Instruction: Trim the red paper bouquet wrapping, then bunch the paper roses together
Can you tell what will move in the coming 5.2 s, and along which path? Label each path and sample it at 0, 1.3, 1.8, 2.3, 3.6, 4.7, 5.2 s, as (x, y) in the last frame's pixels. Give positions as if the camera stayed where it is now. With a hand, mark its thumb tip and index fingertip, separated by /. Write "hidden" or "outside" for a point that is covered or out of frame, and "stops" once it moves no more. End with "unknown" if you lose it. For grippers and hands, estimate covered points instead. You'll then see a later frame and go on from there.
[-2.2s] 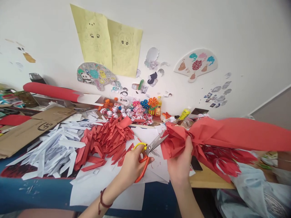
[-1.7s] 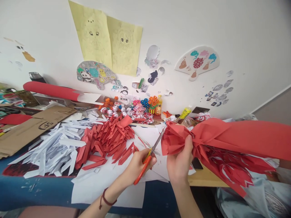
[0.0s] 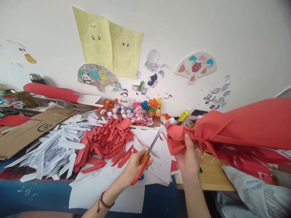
scissors with yellow and orange handles: (147, 154) (145, 155) (154, 150) (152, 145) (156, 152) (156, 155) (156, 155)
red paper-wrapped rose bouquet: (223, 136) (241, 69) (216, 91) (207, 112) (203, 146) (205, 152) (206, 154)
left hand: (154, 159)/(148, 164) (151, 160)/(147, 165) (155, 155)/(152, 150) (154, 147)/(149, 146) (155, 160)/(150, 157) (157, 162)/(151, 159) (159, 162)/(150, 161)
right hand: (186, 134)/(188, 128) (200, 113)/(192, 113) (196, 113)/(186, 117) (190, 118)/(180, 119) (185, 136)/(188, 133) (178, 136)/(180, 136) unknown

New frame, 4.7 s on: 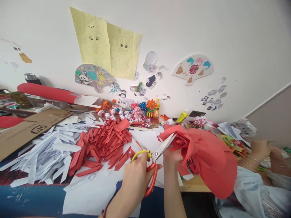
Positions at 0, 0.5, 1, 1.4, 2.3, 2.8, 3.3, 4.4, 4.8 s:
scissors with yellow and orange handles: (154, 157) (154, 157) (152, 155) (149, 155) (148, 154) (151, 161) (148, 158) (153, 166) (154, 166)
red paper-wrapped rose bouquet: (202, 154) (204, 156) (205, 158) (203, 157) (195, 145) (190, 142) (206, 151) (214, 164) (205, 162)
left hand: (155, 164)/(149, 162) (156, 165)/(148, 163) (154, 163)/(146, 166) (152, 161)/(144, 165) (151, 159)/(145, 160) (149, 165)/(143, 165) (149, 164)/(143, 168) (153, 171)/(148, 176) (153, 171)/(148, 172)

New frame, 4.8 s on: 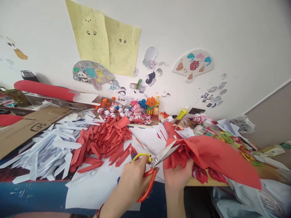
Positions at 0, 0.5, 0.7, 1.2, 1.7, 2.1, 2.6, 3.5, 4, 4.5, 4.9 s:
scissors with yellow and orange handles: (154, 162) (153, 158) (153, 158) (152, 157) (152, 158) (152, 159) (153, 160) (154, 159) (153, 157) (153, 152) (152, 147)
red paper-wrapped rose bouquet: (205, 157) (192, 152) (195, 151) (188, 150) (188, 151) (189, 152) (189, 153) (188, 153) (186, 152) (183, 147) (183, 143)
left hand: (153, 167)/(149, 167) (150, 166)/(145, 159) (151, 165)/(146, 158) (151, 165)/(145, 159) (151, 164)/(143, 161) (150, 164)/(142, 162) (151, 165)/(143, 162) (151, 166)/(144, 162) (153, 165)/(145, 159) (152, 160)/(145, 155) (151, 152)/(146, 152)
right hand: (190, 151)/(184, 143) (187, 149)/(180, 143) (186, 149)/(179, 141) (184, 150)/(175, 141) (184, 150)/(174, 142) (184, 151)/(175, 142) (184, 152)/(174, 144) (183, 152)/(175, 144) (181, 149)/(175, 143) (178, 144)/(172, 138) (176, 138)/(170, 134)

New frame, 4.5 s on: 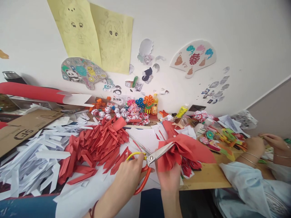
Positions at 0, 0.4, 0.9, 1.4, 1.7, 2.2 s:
scissors with yellow and orange handles: (150, 159) (149, 152) (135, 153) (130, 164) (120, 174) (125, 177)
red paper-wrapped rose bouquet: (183, 153) (183, 148) (198, 129) (177, 108) (156, 118) (166, 120)
left hand: (148, 168)/(141, 162) (148, 159)/(142, 158) (135, 157)/(133, 156) (130, 173)/(128, 167) (124, 182)/(122, 177) (128, 184)/(126, 176)
right hand: (177, 150)/(171, 143) (175, 142)/(169, 137) (176, 128)/(174, 124) (159, 123)/(161, 121) (150, 130)/(152, 128) (153, 133)/(155, 130)

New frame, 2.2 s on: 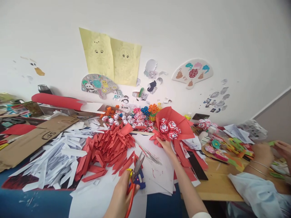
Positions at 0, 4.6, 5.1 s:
scissors with yellow and orange handles: (133, 176) (140, 191) (138, 186)
red paper-wrapped rose bouquet: (170, 126) (162, 124) (169, 122)
left hand: (137, 182)/(134, 175) (145, 203)/(143, 192) unknown

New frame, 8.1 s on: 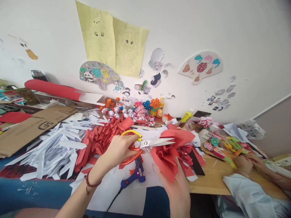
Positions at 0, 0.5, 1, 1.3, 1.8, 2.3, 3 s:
scissors with yellow and orange handles: (144, 144) (145, 145) (146, 146) (145, 146) (134, 151) (136, 157) (135, 164)
red paper-wrapped rose bouquet: hidden hidden (178, 149) (178, 149) (200, 132) (207, 109) (201, 102)
left hand: (139, 146)/(135, 145) (138, 147)/(134, 149) (142, 150)/(135, 152) (143, 152)/(134, 153) (136, 158)/(127, 161) (137, 164)/(134, 157) (136, 172)/(135, 166)

